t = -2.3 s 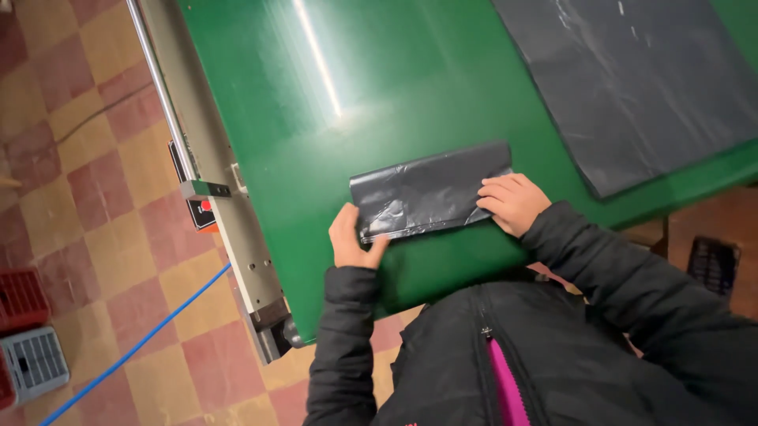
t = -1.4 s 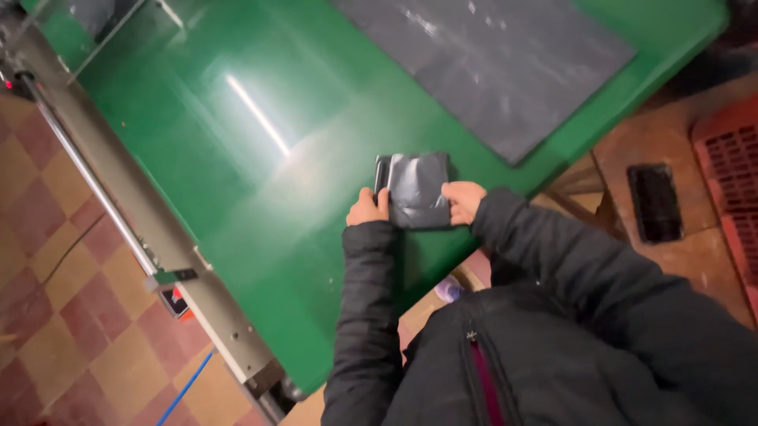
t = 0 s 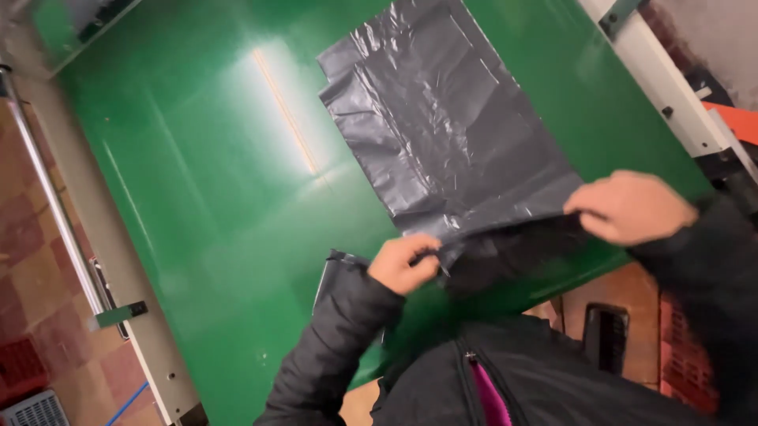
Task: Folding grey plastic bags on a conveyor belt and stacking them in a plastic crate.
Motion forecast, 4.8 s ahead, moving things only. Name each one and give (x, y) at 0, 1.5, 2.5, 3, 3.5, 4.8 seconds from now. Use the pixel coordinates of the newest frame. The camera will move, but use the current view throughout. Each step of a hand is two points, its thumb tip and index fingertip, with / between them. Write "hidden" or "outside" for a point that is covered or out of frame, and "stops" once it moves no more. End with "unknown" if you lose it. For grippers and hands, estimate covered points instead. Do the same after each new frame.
folded grey plastic bag: (338, 275) (338, 275) (410, 377) (402, 379) (423, 357) (421, 336)
grey plastic bag: (444, 136) (522, 153) hidden hidden (544, 116) (541, 166)
left hand: (434, 264)/(439, 252) (193, 371)/(158, 380) (376, 374)/(366, 365) (370, 384)/(357, 379) (388, 357)/(372, 350) (385, 318)/(374, 314)
right hand: (575, 221)/(563, 210) (646, 203)/(655, 189) unknown

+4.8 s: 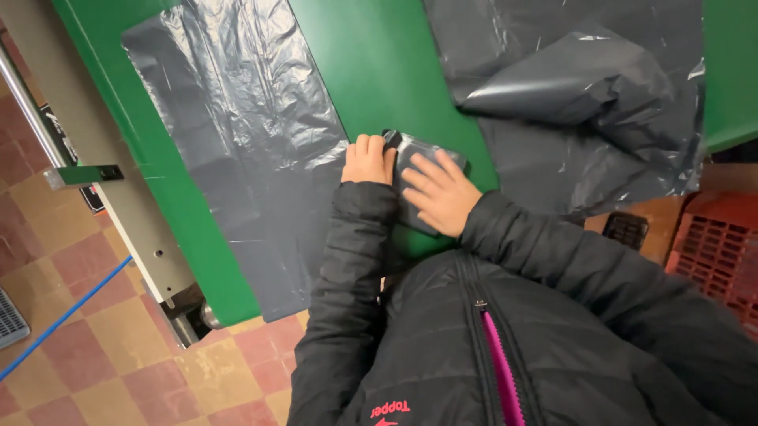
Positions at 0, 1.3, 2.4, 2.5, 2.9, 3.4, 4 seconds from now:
folded grey plastic bag: (424, 178) (445, 161) stops
grey plastic bag: (249, 142) (200, 303) (214, 116) (216, 110) (234, 125) (241, 170) (290, 187)
left hand: (394, 149)/(383, 143) (290, 345)/(283, 336) (222, 146)/(208, 148) (247, 136)/(227, 127) (255, 129)/(274, 114) (223, 177)/(225, 166) (319, 230)/(285, 187)
right hand: (422, 215)/(405, 191) (425, 289)/(413, 285) (294, 57)/(289, 30) (303, 61)/(302, 40) (289, 76)/(287, 68) (352, 176)/(342, 173) (345, 179)/(346, 129)

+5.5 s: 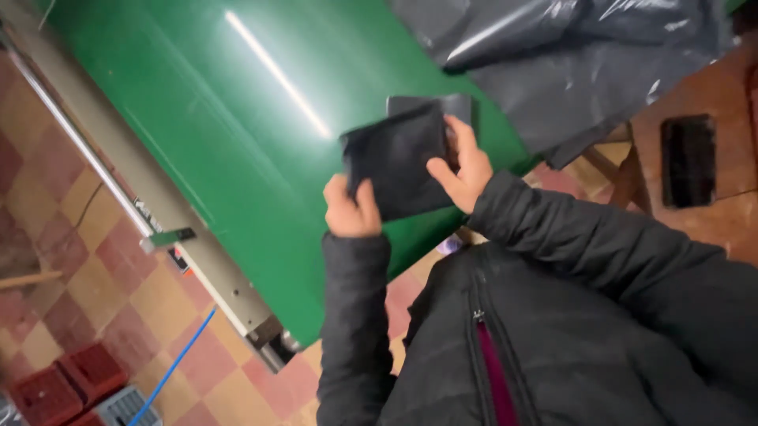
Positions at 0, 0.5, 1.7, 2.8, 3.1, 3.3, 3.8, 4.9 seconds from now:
folded grey plastic bag: (450, 106) (435, 150) (680, 114) hidden hidden hidden hidden hidden
grey plastic bag: (521, 24) (521, 24) (521, 24) outside outside (402, 38) (341, 117) (364, 135)
grey plastic bag: (397, 163) (431, 123) (693, 99) hidden hidden hidden hidden hidden
left hand: (364, 180)/(353, 180) (410, 116)/(384, 117) (606, 201)/(627, 183) (452, 59)/(440, 30) (419, 77)/(430, 57) (353, 140)/(358, 116) (339, 228)/(328, 206) (361, 264)/(367, 243)
right hand: (429, 167)/(443, 120) (458, 128)/(471, 84) (716, 126)/(731, 117) (568, 86)/(566, 80) (587, 55)/(559, 68) (591, 53)/(564, 67) (492, 135)/(492, 114) (492, 179)/(490, 132)

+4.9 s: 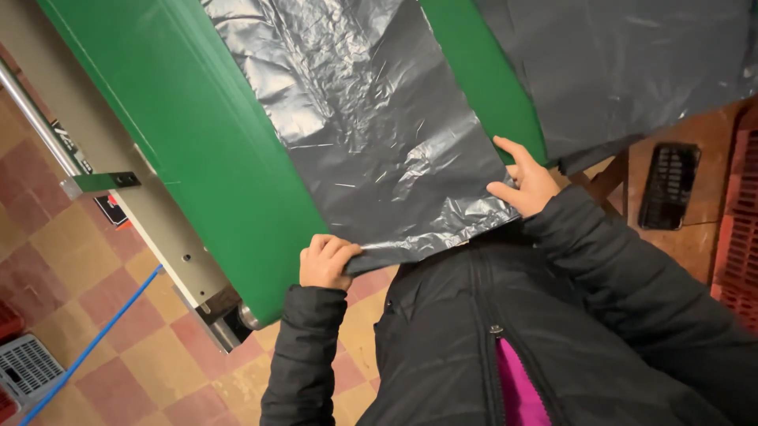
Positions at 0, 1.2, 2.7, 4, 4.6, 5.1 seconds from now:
grey plastic bag: (367, 124) (364, 61) (364, 61) hidden hidden hidden
grey plastic bag: (616, 65) (616, 65) (372, 19) (393, 126) (391, 95) (409, 100)
left hand: (342, 261)/(352, 240) (498, 140)/(499, 116) (302, 91)/(294, 65) (312, 131)/(295, 124) (419, 188)/(388, 140) (407, 134)/(395, 113)
right hand: (492, 191)/(498, 141) (747, 10)/(753, 14) (463, 252)/(441, 247) (548, 203)/(566, 198) (498, 168)/(511, 149) (535, 167)/(541, 143)

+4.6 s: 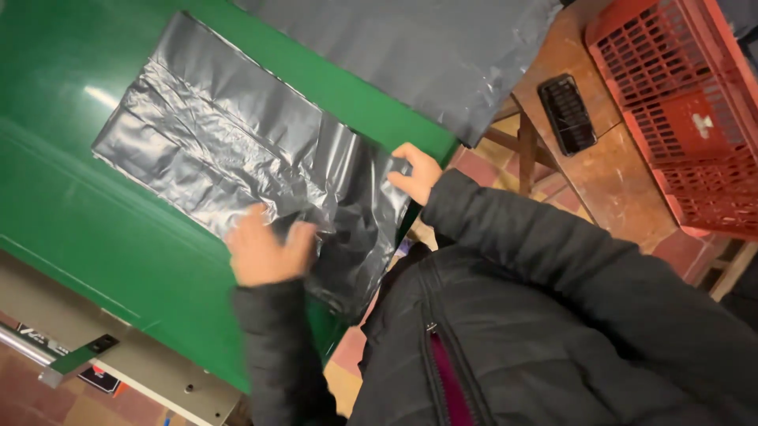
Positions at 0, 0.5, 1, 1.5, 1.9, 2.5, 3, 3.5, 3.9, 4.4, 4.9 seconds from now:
grey plastic bag: (261, 166) (282, 161) (272, 155) (235, 144) (238, 151) (263, 134) (262, 135) (262, 134) (259, 140) (259, 135) (250, 144)
left hand: (315, 230)/(268, 206) (289, 190)/(271, 178) (140, 125)/(103, 116) (171, 140)/(129, 121) (387, 171)/(387, 153) (382, 147)/(388, 142) (385, 146)/(369, 130) (380, 156)/(388, 142) (385, 148)/(375, 161) (377, 145)/(365, 131) (372, 150)/(362, 152)
right hand: (390, 179)/(394, 159) (413, 167)/(408, 146) (414, 174)/(415, 147) (382, 137)/(377, 103) (415, 216)/(414, 208) (420, 143)/(413, 129) (422, 151)/(421, 123) (422, 148)/(422, 122) (409, 170)/(401, 152) (413, 146)/(406, 136) (410, 152)/(413, 122)

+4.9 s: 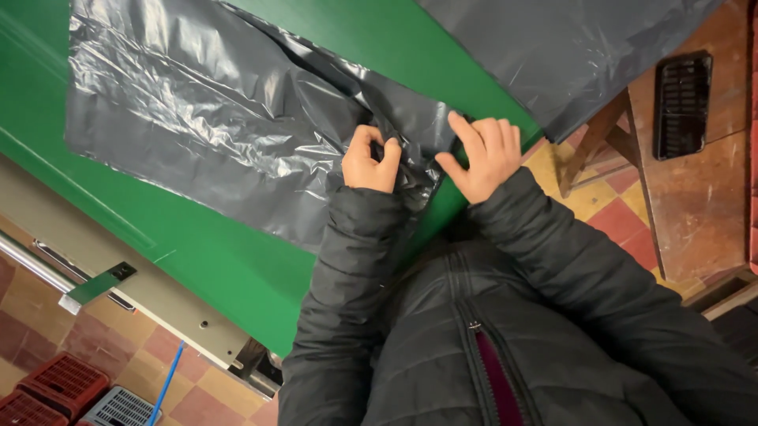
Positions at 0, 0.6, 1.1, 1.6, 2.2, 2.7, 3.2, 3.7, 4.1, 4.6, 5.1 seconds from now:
grey plastic bag: (249, 124) (253, 124) (252, 125) (251, 126) (252, 124) (247, 126) (249, 131) (246, 131) (255, 129) (250, 152) (273, 161)
left hand: (392, 140)/(381, 140) (410, 143)/(389, 131) (403, 139)/(399, 135) (400, 142)/(387, 124) (408, 137)/(398, 125) (411, 135)/(396, 133) (410, 136)/(399, 139) (397, 139)/(385, 123) (378, 164)/(369, 132) (442, 183)/(397, 147) (446, 235)/(413, 202)
right hand: (436, 157)/(446, 125) (423, 181)/(417, 169) (435, 156)/(430, 149) (448, 147)/(449, 131) (451, 145)/(450, 134) (449, 148)/(450, 130) (448, 154)/(448, 140) (458, 144)/(459, 136) (462, 146)/(460, 133) (421, 136)/(434, 92) (425, 122)/(434, 61)

